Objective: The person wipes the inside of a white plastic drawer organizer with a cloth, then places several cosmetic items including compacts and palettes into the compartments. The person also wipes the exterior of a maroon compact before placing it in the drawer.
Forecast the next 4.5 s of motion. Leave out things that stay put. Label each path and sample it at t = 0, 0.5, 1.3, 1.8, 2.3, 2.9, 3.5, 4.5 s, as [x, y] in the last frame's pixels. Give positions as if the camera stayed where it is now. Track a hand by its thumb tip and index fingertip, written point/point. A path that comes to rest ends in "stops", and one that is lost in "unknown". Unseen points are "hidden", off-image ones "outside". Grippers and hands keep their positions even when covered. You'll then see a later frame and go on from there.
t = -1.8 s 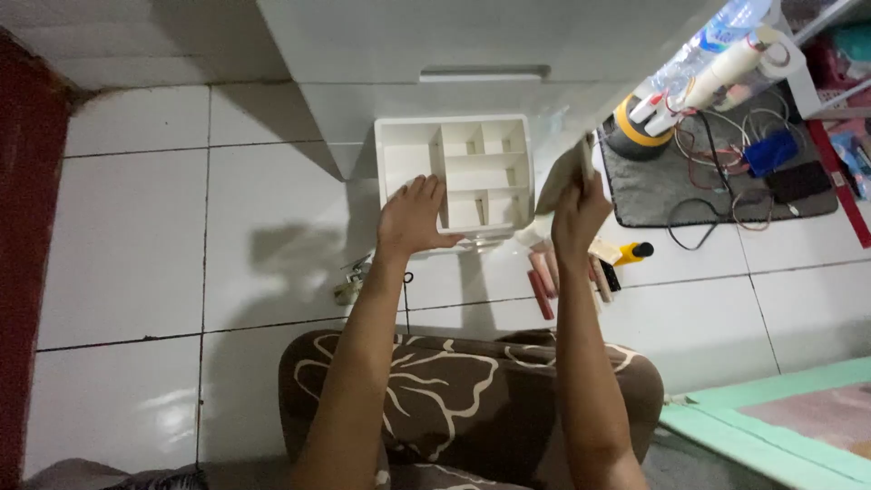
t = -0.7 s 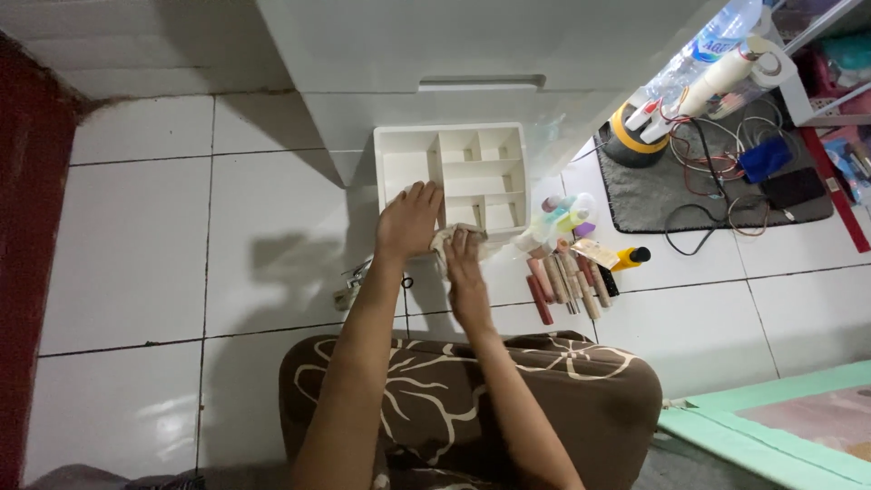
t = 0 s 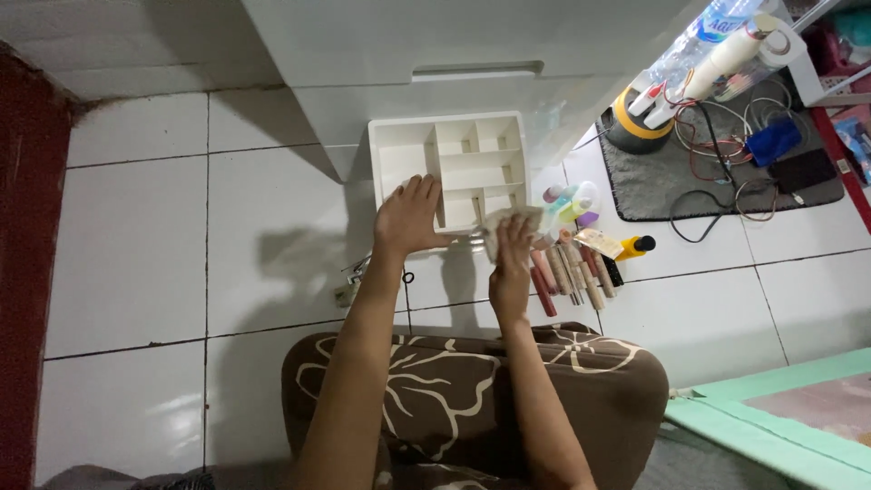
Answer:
beige cleaning cloth: [509, 226] [515, 224] [479, 227] [513, 223] [515, 223] [517, 223] [512, 222] [481, 222]
right hand: [505, 252]/[500, 222] [510, 248]/[505, 216] [478, 255]/[468, 219] [509, 251]/[505, 216] [518, 253]/[506, 220] [517, 255]/[511, 217] [513, 256]/[503, 217] [488, 260]/[470, 226]

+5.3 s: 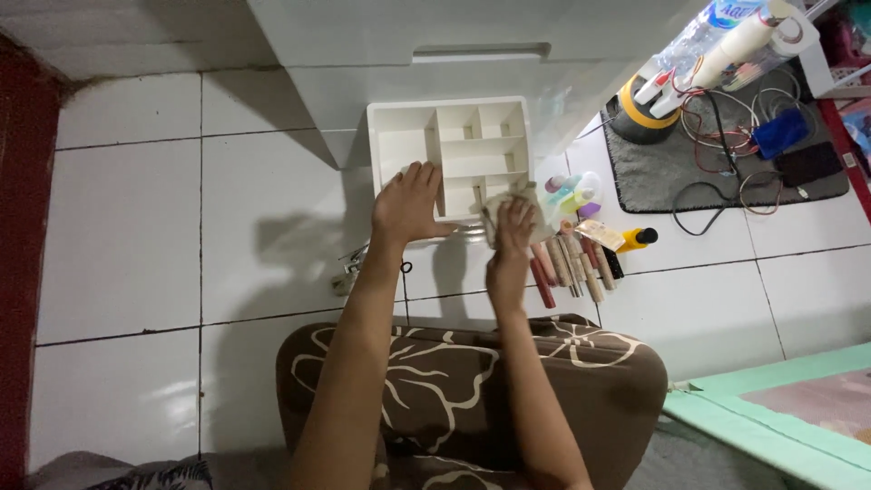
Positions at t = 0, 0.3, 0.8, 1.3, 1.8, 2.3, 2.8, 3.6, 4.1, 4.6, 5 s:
beige cleaning cloth: [512, 210] [469, 212] [462, 212] [467, 215] [491, 218] [516, 210] [518, 209] [483, 210] [509, 206] [512, 208] [461, 184]
left hand: [454, 231]/[436, 176] [450, 230]/[437, 179] [444, 215]/[435, 177] [440, 209]/[436, 177] [453, 230]/[436, 178] stops
right hand: [504, 245]/[502, 205] [473, 250]/[450, 213] [459, 256]/[440, 221] [459, 253]/[446, 219] [483, 244]/[482, 209] [507, 247]/[504, 204] [513, 245]/[504, 204] [484, 243]/[476, 204] [500, 242]/[498, 199] [509, 245]/[505, 204] [481, 201]/[474, 162]

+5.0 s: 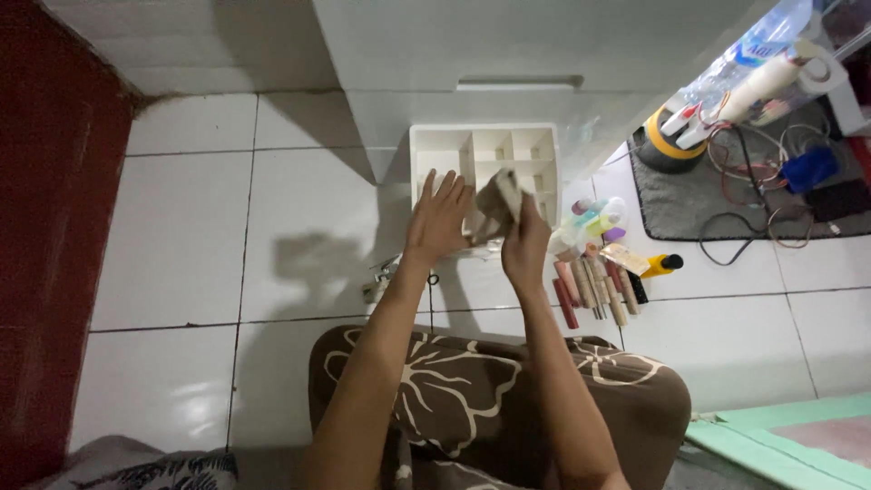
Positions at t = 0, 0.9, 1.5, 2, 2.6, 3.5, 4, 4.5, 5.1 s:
beige cleaning cloth: [497, 203] [418, 211] [412, 139] [421, 230] [451, 164] [439, 211] [471, 145] [450, 153] [443, 218]
left hand: [485, 243]/[470, 192] [459, 237]/[426, 199] [457, 239]/[418, 197] [457, 239]/[434, 201] [412, 163]/[412, 154] stops
right hand: [514, 221]/[510, 184] [418, 246]/[398, 213] [417, 163]/[406, 136] [435, 243]/[417, 218] [432, 176]/[436, 153] [443, 218]/[440, 218] [456, 169]/[451, 149] [436, 177]/[431, 158] [458, 221]/[449, 211]

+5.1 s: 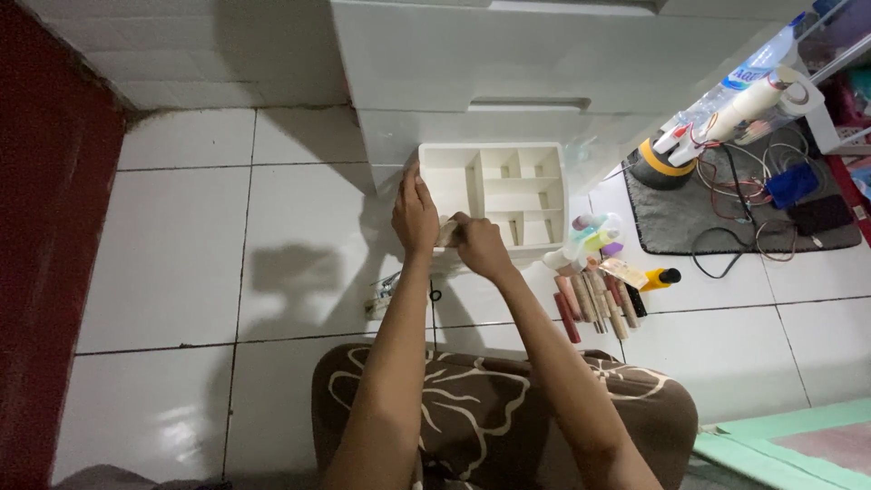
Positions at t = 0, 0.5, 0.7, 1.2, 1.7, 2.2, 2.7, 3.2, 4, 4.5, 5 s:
beige cleaning cloth: [448, 233] [454, 122] [439, 144] [552, 147] [487, 147] [486, 146] [541, 143] [453, 147] [560, 147] [559, 219] [548, 160]
right hand: [462, 235]/[453, 225] [454, 154]/[448, 132] [429, 156]/[417, 146] [536, 139]/[535, 129] [472, 157]/[467, 153] [468, 140]/[471, 127] [524, 157]/[521, 146] [421, 159]/[421, 155] [554, 171]/[551, 142] [545, 239]/[551, 212] [544, 174]/[551, 148]

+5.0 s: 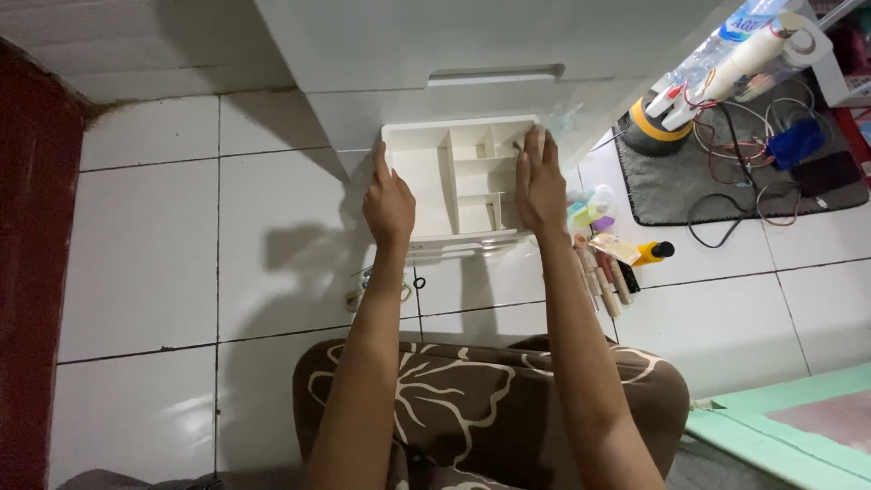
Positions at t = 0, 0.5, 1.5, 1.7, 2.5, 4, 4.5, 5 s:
beige cleaning cloth: [528, 139] [529, 144] [529, 133] [537, 150] [531, 142] [535, 174] [530, 146] [539, 208]
right hand: [523, 155]/[531, 125] [523, 156]/[542, 130] [533, 135]/[538, 120] [534, 160]/[536, 145] [532, 145]/[534, 132] [535, 182]/[536, 164] [532, 153]/[534, 141] [543, 224]/[541, 210]

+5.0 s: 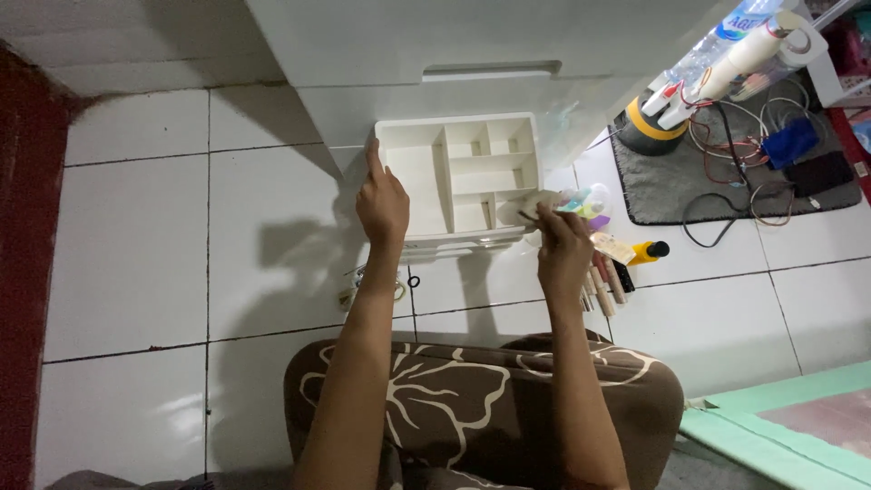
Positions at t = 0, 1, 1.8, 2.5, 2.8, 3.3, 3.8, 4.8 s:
beige cleaning cloth: [536, 206] [501, 211] [463, 210] [505, 176] [490, 172] [470, 173] [468, 181] [469, 129]
right hand: [540, 222]/[538, 207] [508, 232]/[507, 225] [472, 238]/[462, 218] [493, 193]/[490, 185] [500, 190]/[503, 184] [450, 212]/[462, 191] [457, 215]/[463, 179] [469, 175]/[460, 140]

